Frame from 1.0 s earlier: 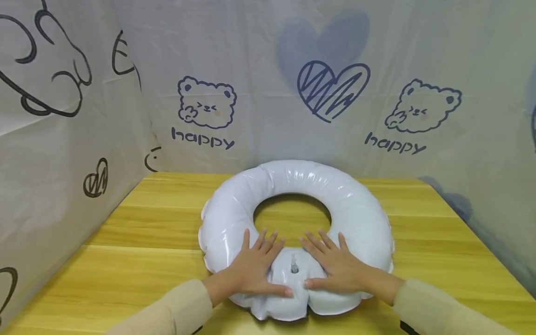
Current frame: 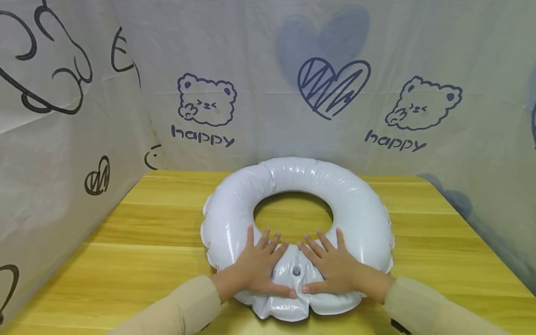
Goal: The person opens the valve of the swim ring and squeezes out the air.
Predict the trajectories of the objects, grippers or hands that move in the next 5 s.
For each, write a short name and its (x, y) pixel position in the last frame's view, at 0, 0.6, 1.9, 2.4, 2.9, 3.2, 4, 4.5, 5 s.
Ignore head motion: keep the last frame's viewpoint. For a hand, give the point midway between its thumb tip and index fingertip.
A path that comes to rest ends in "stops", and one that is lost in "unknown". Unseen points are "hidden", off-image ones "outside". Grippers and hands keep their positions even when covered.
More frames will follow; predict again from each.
right hand: (297, 259) (295, 261) (296, 264) (296, 265) (295, 266) (295, 266) (295, 266) (296, 258) (312, 245)

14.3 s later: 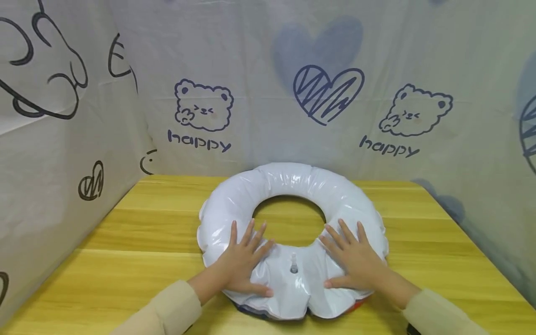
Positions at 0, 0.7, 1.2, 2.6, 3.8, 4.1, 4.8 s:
left hand: (271, 260) (285, 265) (285, 269) (286, 268) (257, 254) stops
right hand: (317, 254) (299, 261) (295, 267) (295, 269) (322, 252) (320, 252) unknown

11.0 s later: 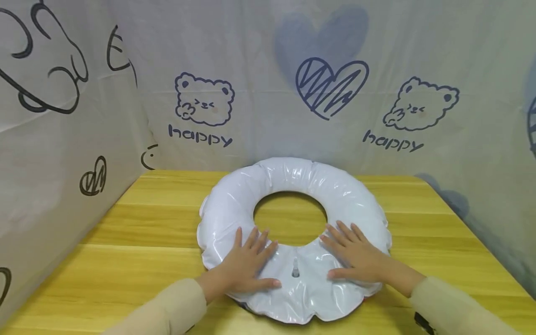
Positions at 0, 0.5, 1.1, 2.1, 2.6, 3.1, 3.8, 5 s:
white inflatable swim ring: (294, 239) (293, 241) (294, 234) (294, 227) stops
left hand: (275, 255) (251, 229) stops
right hand: (319, 250) (333, 238) (329, 239) (325, 238) stops

